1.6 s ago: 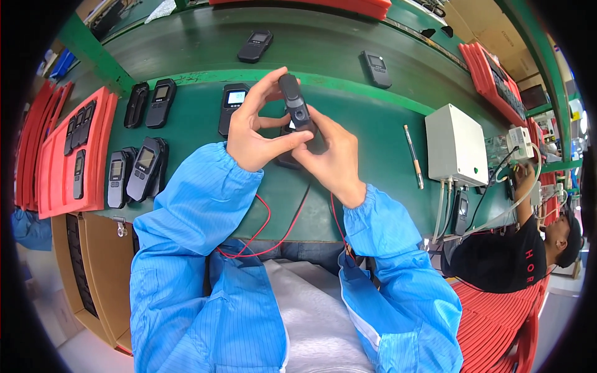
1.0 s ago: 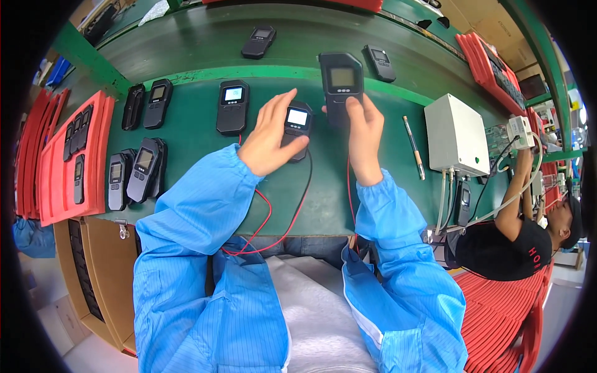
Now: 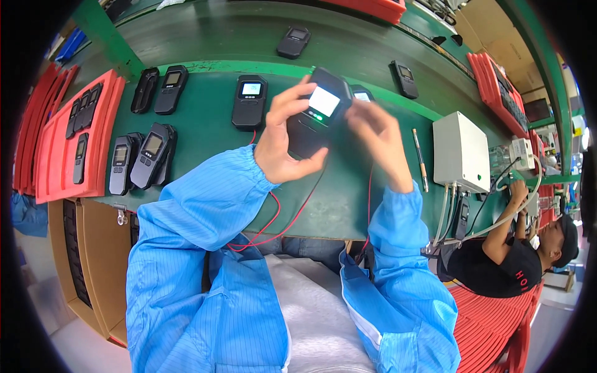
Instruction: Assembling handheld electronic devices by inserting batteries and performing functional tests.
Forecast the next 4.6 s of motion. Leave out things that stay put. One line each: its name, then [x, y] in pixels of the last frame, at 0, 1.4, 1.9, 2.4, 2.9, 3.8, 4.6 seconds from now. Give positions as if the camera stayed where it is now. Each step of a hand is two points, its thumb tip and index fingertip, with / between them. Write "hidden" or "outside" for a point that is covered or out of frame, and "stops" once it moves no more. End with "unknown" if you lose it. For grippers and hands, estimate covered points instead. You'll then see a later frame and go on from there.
black handheld device: [317, 114] [206, 34] [215, 43] stops
black handheld device: [171, 90] hidden [197, 78] [308, 99] [288, 99] [296, 121] hidden
green wired battery pack: hidden [318, 107] [325, 106] [316, 116] [315, 124] hidden hidden
stack of black handheld devices: [123, 164] [123, 164] [123, 164] [123, 164] [123, 164] [124, 165] [165, 106]
stack of black handheld devices: [154, 156] [154, 156] [154, 156] [154, 156] [154, 156] [154, 156] [190, 104]
left hand: [324, 149]/[309, 100] [203, 54]/[194, 32] [204, 88]/[200, 63] [301, 117]/[281, 60] [309, 125]/[279, 70] [141, 193]/[113, 156] [191, 136]/[168, 98]
right hand: [352, 122]/[354, 105] [335, 107]/[325, 118] [333, 112]/[339, 119] [317, 126]/[319, 105] [308, 139]/[314, 110] [321, 125]/[307, 115] unknown

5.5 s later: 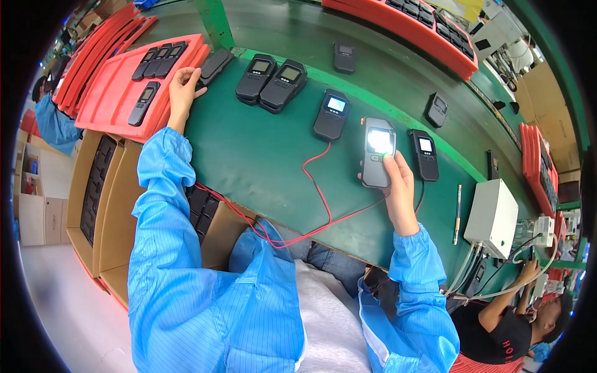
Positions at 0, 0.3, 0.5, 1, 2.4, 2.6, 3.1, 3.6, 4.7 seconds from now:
black handheld device: [378, 153] [379, 151] [380, 151] [377, 152] [403, 150] [409, 150] [410, 149] [409, 151] [380, 155]
black device casing: [215, 66] [218, 77] [222, 78] [207, 69] [202, 74] stops
stack of black handheld devices: hidden hidden hidden hidden [152, 262] [150, 258] [151, 259] [154, 242] [132, 205]
left hand: [200, 70]/[198, 68] [202, 77]/[197, 73] [221, 84]/[220, 72] [207, 82]/[210, 67] [162, 263]/[148, 263] [160, 260]/[145, 260] [161, 262]/[145, 263] [165, 243]/[146, 239] [129, 197]/[110, 198]
right hand: [388, 154]/[376, 147] [389, 154]/[377, 147] [389, 153]/[378, 146] [388, 154]/[375, 146] [410, 150]/[407, 145] [414, 151]/[412, 146] [415, 150]/[414, 146] [414, 152]/[414, 146] [390, 155]/[383, 150]

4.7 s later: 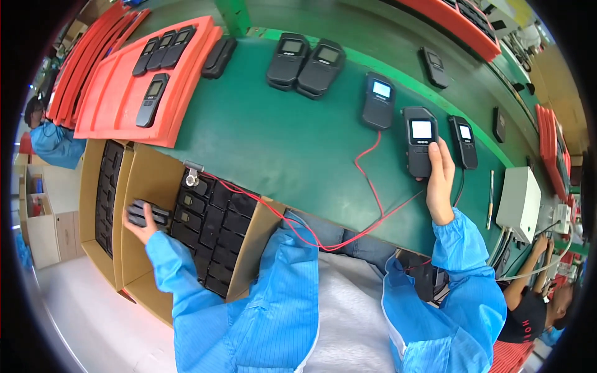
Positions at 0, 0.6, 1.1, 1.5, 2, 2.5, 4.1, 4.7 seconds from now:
black handheld device: [421, 142] [397, 138] [396, 136] [398, 137] [428, 161] [451, 152] [426, 135] [418, 134]
stack of black handheld devices: [149, 215] [241, 44] [249, 56] stops
stack of black handheld devices: hidden hidden hidden [180, 207] [183, 208] [186, 205] [179, 180] [219, 114]
left hand: [144, 207]/[123, 211] [248, 56]/[240, 27] [202, 92]/[199, 56] [182, 213]/[177, 209] [183, 208]/[175, 219] [194, 203]/[174, 206] [182, 206]/[167, 153] [230, 105]/[205, 56]
right hand: [433, 143]/[423, 136] [422, 144]/[411, 130] [419, 146]/[417, 126] [422, 148]/[427, 123] [436, 168]/[452, 146] [454, 161]/[460, 143] [441, 140]/[440, 119] [440, 140]/[440, 120]

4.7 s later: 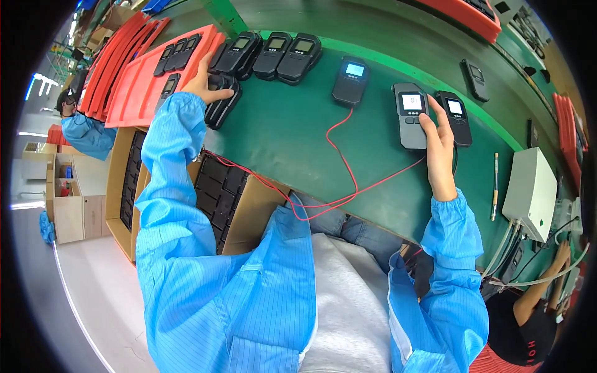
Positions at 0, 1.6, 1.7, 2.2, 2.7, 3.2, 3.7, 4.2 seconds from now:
black handheld device: [351, 81] [351, 81] [351, 81] [351, 81] [351, 81] [351, 81] [337, 76] [390, 73]
black handheld device: [412, 116] [415, 119] [415, 123] [400, 120] [401, 121] [410, 108] [415, 105] [415, 105]
black handheld device: hidden hidden hidden hidden hidden hidden [134, 156] [314, 55]
left hand: [231, 94]/[212, 55] [219, 150]/[219, 148] [222, 147]/[225, 144] [246, 93]/[249, 93] [228, 117]/[231, 119] [207, 147]/[211, 151] [135, 178]/[140, 154] [337, 69]/[336, 43]
right hand: [424, 114]/[427, 97] [421, 118]/[428, 101] [422, 121]/[430, 103] [410, 121]/[418, 101] [411, 120]/[418, 102] [413, 105]/[425, 88] [341, 98]/[361, 70] [378, 103]/[397, 69]

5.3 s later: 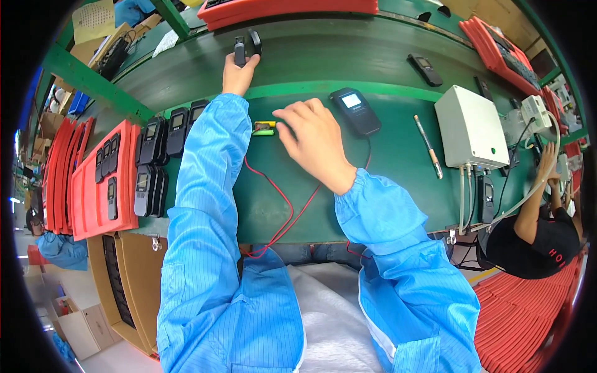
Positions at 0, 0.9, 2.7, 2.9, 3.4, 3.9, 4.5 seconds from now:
black handheld device: [255, 43] [221, 74] stops
black handheld device: [240, 52] [251, 110] [279, 132] [287, 131] stops
black plastic packing tray: hidden hidden [200, 273] [210, 268] [131, 296] [105, 289] [116, 285]
left hand: [263, 58]/[249, 59] [267, 120]/[263, 104] [217, 275]/[209, 275] [242, 286]/[233, 278] [128, 340]/[121, 332] [106, 309]/[100, 299] [132, 297]/[123, 288]
right hand: [284, 126]/[282, 110] [278, 129]/[278, 120] [287, 139]/[277, 126] [295, 138]/[287, 126] [300, 136]/[291, 123] [301, 136]/[293, 121] [300, 134]/[297, 125]

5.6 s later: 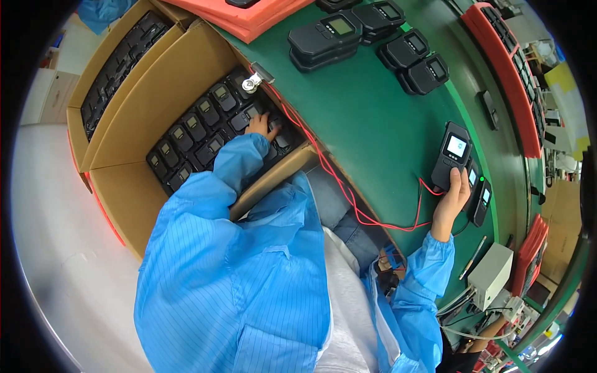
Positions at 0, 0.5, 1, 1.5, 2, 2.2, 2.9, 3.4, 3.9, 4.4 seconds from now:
black handheld device: [481, 202] [481, 202] [481, 202] [481, 202] [481, 202] [481, 202] [481, 202] [488, 199] [494, 195] [499, 196]
black handheld device: [451, 156] [452, 156] [454, 157] [457, 161] [448, 157] [443, 152] [431, 149] [428, 147] [428, 147] hidden
stack of black handheld devices: [247, 117] [246, 117] [248, 115] [222, 138] [174, 175] [169, 173] [308, 91] [373, 69] [422, 103] [422, 103]
left hand: [272, 128]/[268, 113] [245, 125]/[245, 103] [240, 129]/[247, 101] [215, 156]/[216, 126] [182, 185]/[169, 166] [176, 184]/[165, 163] [295, 112]/[294, 48] [346, 84]/[372, 42] [425, 115]/[466, 90] [500, 186]/[491, 173]
right hand: [456, 169]/[450, 159] [458, 170]/[452, 161] [460, 169]/[453, 160] [460, 171]/[457, 163] [451, 167]/[447, 155] [449, 165]/[446, 154] [439, 164]/[453, 149] [473, 192]/[491, 183] [476, 193]/[496, 192] [484, 191]/[500, 191]

